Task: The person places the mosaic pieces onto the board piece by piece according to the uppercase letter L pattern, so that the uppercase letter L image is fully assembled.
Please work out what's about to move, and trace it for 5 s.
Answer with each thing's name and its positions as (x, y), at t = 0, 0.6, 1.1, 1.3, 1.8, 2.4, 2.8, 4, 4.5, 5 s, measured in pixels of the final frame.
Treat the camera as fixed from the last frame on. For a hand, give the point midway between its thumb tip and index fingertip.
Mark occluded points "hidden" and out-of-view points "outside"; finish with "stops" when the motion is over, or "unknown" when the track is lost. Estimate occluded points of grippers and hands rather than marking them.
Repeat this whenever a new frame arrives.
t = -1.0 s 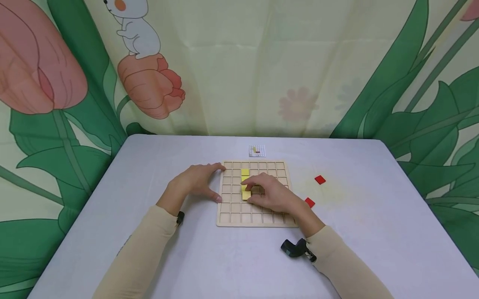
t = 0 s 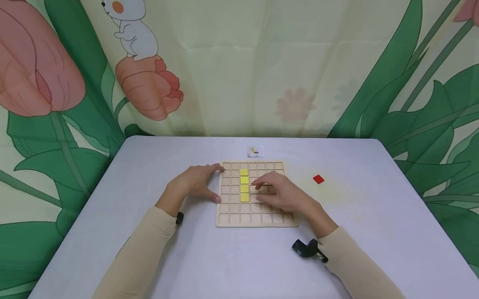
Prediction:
red square mosaic tile: (308, 201) (308, 201) (308, 201) (308, 201) (308, 201) (308, 201) (307, 201) (281, 183) (272, 180) (264, 184)
right hand: (257, 193) (278, 193) (292, 194) (297, 195) (306, 200) (310, 205) (310, 206) (285, 186) (275, 184) (266, 188)

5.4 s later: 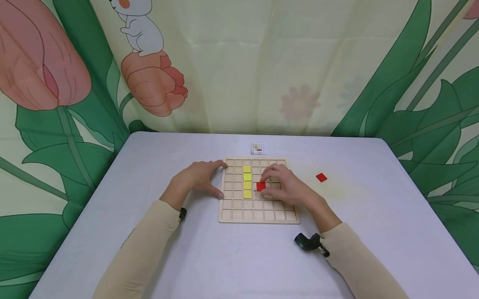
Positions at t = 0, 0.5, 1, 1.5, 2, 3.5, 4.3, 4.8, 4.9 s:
right hand: (264, 190) (258, 197) (259, 198) (264, 194) (274, 189) (307, 175) (318, 174) (323, 179) (324, 179)

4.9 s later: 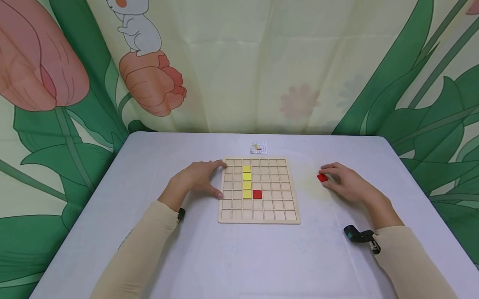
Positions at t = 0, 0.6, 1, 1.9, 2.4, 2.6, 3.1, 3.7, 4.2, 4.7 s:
red square mosaic tile: (323, 178) (316, 178) (311, 175) (290, 171) (281, 171) (278, 170) (273, 177) (267, 188) (266, 193) (265, 194)
right hand: (324, 179) (319, 181) (315, 178) (293, 174) (284, 174) (281, 173) (275, 180) (269, 192) (268, 197) (268, 197)

